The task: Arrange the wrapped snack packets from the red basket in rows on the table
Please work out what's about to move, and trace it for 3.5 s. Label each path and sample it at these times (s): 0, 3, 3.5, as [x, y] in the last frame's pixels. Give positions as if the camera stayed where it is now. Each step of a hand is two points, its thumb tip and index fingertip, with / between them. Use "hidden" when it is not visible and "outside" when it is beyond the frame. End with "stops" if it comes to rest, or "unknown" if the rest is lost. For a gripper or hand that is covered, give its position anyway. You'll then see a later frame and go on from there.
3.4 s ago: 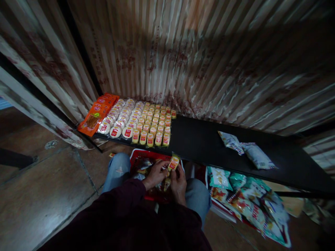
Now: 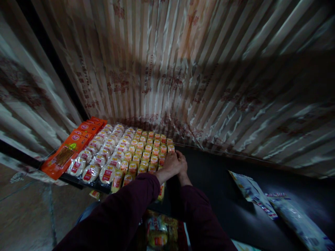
left hand: [179, 160]/[180, 156] [181, 181]/[182, 177] [176, 222]/[177, 209]
right hand: [175, 158]/[174, 152] [176, 177]/[172, 171] [173, 212]/[168, 199]

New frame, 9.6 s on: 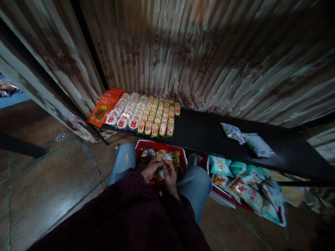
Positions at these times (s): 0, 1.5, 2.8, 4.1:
yellow wrapped cake packet with red label: [161, 158] [162, 159] [175, 153] [184, 127]
left hand: [165, 163]/[164, 161] [162, 163]/[161, 158] [171, 157]/[173, 152] [183, 132]/[185, 128]
right hand: [165, 167]/[164, 162] [162, 166]/[164, 163] [176, 157]/[177, 153] [186, 131]/[186, 129]

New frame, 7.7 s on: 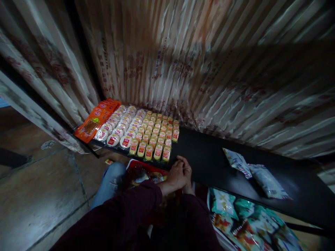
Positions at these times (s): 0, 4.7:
right hand: [181, 164]/[177, 158] [151, 193]/[153, 189]

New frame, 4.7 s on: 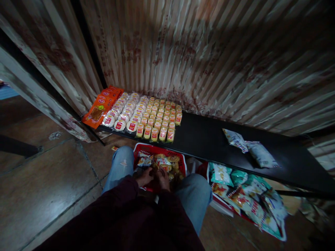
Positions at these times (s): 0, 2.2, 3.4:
yellow wrapped cake packet with red label: [154, 171] [158, 167] [159, 165]
left hand: [154, 179]/[155, 172] [158, 159]/[156, 159] [160, 167]/[158, 165]

